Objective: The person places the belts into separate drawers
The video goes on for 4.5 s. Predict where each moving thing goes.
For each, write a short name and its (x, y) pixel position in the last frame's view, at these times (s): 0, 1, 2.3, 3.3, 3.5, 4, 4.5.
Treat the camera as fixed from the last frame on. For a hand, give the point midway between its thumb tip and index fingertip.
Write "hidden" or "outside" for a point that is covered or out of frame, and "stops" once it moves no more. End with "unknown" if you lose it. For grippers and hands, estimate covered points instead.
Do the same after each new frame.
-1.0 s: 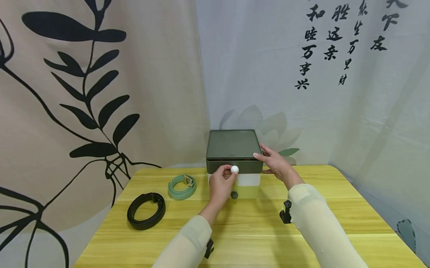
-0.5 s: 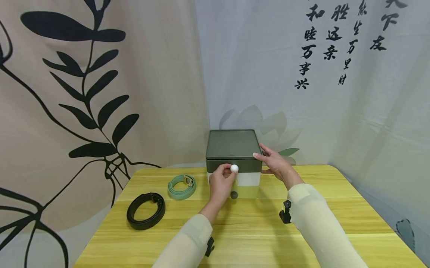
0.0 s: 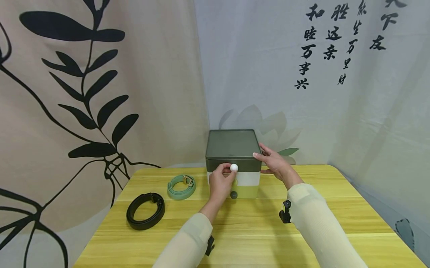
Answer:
left hand: (230, 168) (230, 168) (226, 174) (228, 181) stops

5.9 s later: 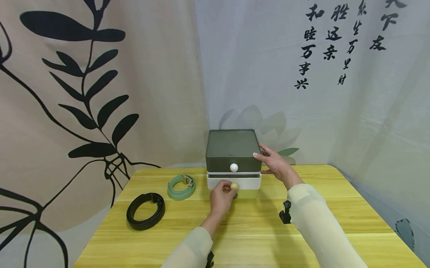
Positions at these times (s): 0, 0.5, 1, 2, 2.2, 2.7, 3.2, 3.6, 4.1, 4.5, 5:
white drawer with yellow knob: (236, 181) (235, 183) (235, 184) (235, 188) (235, 188) (235, 190) (235, 191) stops
left hand: (231, 187) (231, 190) (231, 194) (232, 201) (232, 202) (232, 203) (232, 206) (233, 207) (232, 208) (232, 209) (233, 211)

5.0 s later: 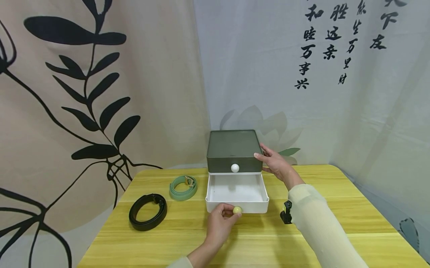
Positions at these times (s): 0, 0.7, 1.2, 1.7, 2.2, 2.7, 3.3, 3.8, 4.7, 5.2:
left hand: (234, 211) (234, 212) (225, 208) (215, 201) (203, 194) (185, 189) (160, 190) (142, 195) (137, 209) (138, 212)

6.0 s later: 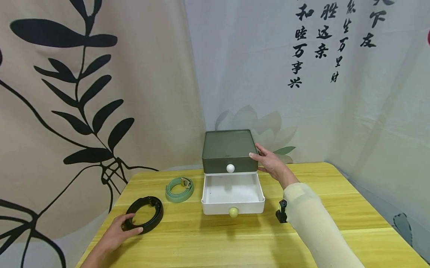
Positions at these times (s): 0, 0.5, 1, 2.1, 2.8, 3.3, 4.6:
coiled black belt: (144, 215) (144, 215) (143, 215) (144, 214) (143, 212) (143, 208) (156, 195)
left hand: (134, 220) (135, 223) (135, 226) (135, 224) (134, 222) (134, 219) (145, 205)

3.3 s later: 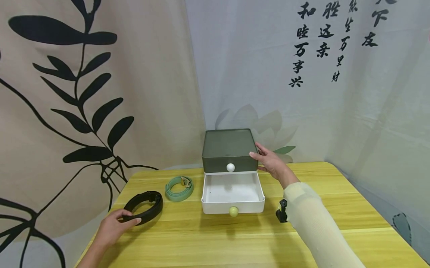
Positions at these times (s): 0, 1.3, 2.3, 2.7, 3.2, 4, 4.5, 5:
coiled black belt: (143, 208) (156, 194) (171, 189) (176, 189) (182, 188) (189, 188) (193, 188) (201, 187)
left hand: (134, 218) (145, 205) (158, 200) (162, 199) (166, 199) (173, 199) (177, 199) (184, 199)

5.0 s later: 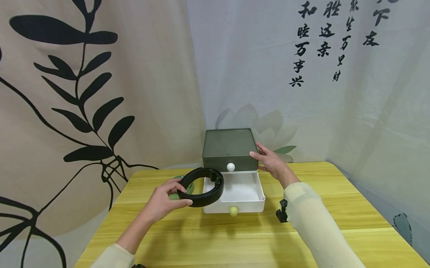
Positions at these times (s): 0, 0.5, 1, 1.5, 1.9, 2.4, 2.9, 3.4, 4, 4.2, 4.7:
coiled black belt: (201, 187) (206, 187) (210, 189) (213, 190) (217, 190) (221, 190) (224, 189) (227, 189) (231, 188) stops
left hand: (184, 198) (189, 198) (194, 198) (196, 200) (200, 199) (205, 198) (209, 197) (212, 195) (216, 194) (216, 194) (219, 192)

